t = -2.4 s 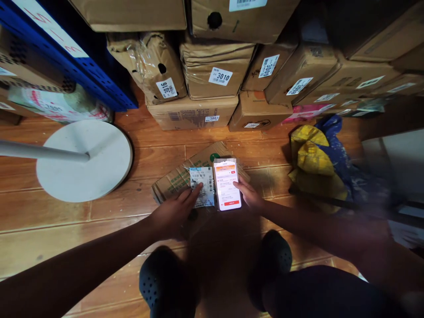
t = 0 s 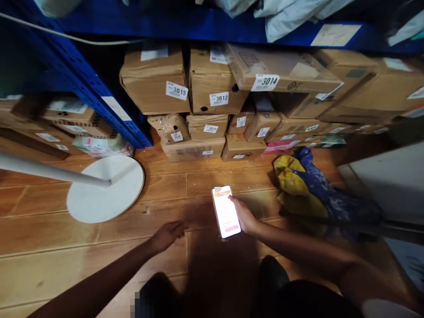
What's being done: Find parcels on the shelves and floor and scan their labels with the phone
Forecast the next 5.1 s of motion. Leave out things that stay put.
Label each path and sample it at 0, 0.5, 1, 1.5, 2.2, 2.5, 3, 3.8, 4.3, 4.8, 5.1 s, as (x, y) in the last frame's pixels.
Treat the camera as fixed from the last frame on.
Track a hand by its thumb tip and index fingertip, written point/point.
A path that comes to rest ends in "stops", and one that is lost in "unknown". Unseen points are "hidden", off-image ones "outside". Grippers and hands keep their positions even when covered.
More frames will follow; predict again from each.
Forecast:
smartphone: (226, 211) (224, 198) hidden hidden hidden hidden hidden hidden hidden hidden hidden

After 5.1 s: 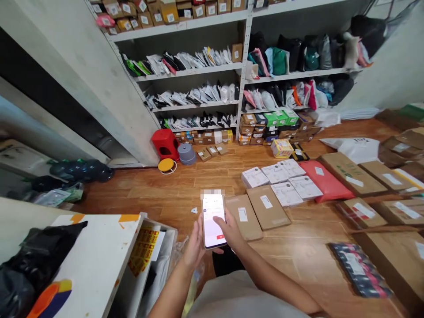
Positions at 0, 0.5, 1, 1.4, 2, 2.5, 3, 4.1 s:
smartphone: (214, 220) (201, 140) (199, 110) (210, 96) (232, 83) (236, 79) (234, 77) (233, 74)
left hand: (198, 218)/(204, 212) (190, 138)/(195, 144) unknown
right hand: (214, 217)/(214, 210) (201, 137)/(201, 136) (199, 108)/(200, 108) (209, 95)/(212, 95) (235, 85)/(234, 82) (237, 80)/(237, 76) (236, 75)/(236, 75) unknown

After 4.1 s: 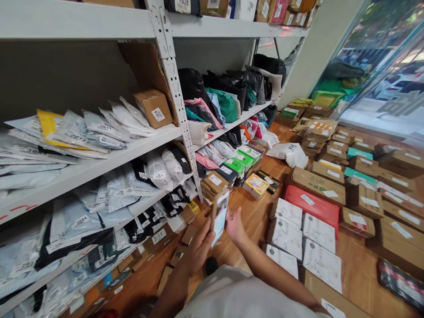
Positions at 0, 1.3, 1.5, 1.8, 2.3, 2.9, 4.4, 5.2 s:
smartphone: (219, 218) (216, 194) (210, 183) (207, 177) (204, 175) (203, 177) hidden (205, 201)
white plastic mailer bag: hidden hidden hidden hidden hidden hidden (193, 163) (192, 186)
left hand: (214, 232)/(213, 211) (202, 192)/(208, 195) (204, 181)/(212, 182) (201, 176)/(206, 177) (196, 174)/(201, 174) (202, 183)/(197, 177) (210, 179)/(209, 179) (193, 189)/(192, 188)

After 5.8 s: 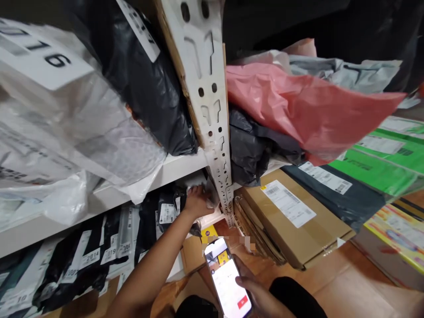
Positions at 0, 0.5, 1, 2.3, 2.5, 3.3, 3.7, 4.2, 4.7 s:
smartphone: (227, 279) (201, 248) (195, 254) (214, 263) (206, 266) outside outside outside outside
white plastic mailer bag: (209, 210) (205, 204) (202, 198) (203, 198) (206, 201) stops
right hand: (237, 280)/(222, 256) (216, 253)/(202, 235) (207, 276)/(193, 237) (226, 286)/(214, 249) (210, 285)/(204, 256) outside outside outside outside

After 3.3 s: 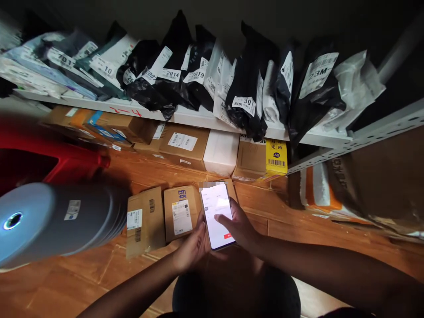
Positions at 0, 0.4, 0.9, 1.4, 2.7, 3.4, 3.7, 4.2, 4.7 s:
smartphone: (218, 216) (213, 227) (208, 228) (206, 227) (234, 258) (252, 266) (250, 263) (249, 259) (250, 256)
flat brown cardboard box: (220, 191) (220, 191) (220, 191) (220, 191) (220, 191) (246, 209) (243, 210) stops
left hand: (203, 221)/(210, 204) (201, 232)/(207, 212) (200, 252)/(198, 212) (199, 259)/(197, 213) (226, 230)/(233, 241) (227, 220)/(240, 198) (228, 220)/(235, 198) (205, 219)/(209, 217) (210, 223)/(214, 221)
right hand: (216, 217)/(217, 204) (221, 236)/(213, 220) (215, 245)/(205, 219) (210, 230)/(205, 220) (244, 267)/(230, 242) (271, 290)/(246, 252) (270, 299)/(246, 249) (268, 294)/(245, 246) (268, 293)/(246, 244)

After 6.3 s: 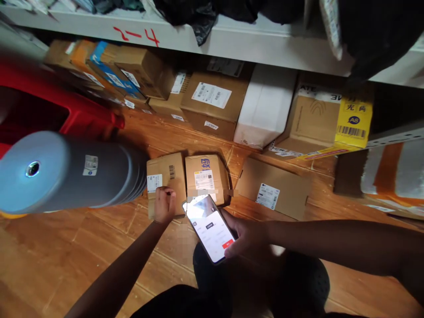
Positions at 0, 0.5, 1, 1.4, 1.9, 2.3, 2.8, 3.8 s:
smartphone: (210, 228) (204, 224) (204, 221) (205, 222) (206, 223) (206, 221) (205, 233) (182, 224)
small cardboard box with printed barcodes: (166, 184) (164, 184) (164, 184) (164, 184) (164, 184) (164, 184) (164, 184) (163, 211)
left hand: (173, 194)/(173, 193) (176, 198)/(179, 194) (177, 199)/(181, 194) (180, 201)/(183, 196) (183, 208)/(175, 193) (185, 210)/(180, 195) (151, 209)/(144, 198) (156, 200)/(139, 190)
right hand: (231, 265)/(206, 214) (219, 256)/(200, 211) (219, 254)/(201, 212) (212, 253)/(203, 211) (213, 257)/(203, 211) (216, 258)/(204, 210) (214, 263)/(202, 221) (182, 244)/(188, 210)

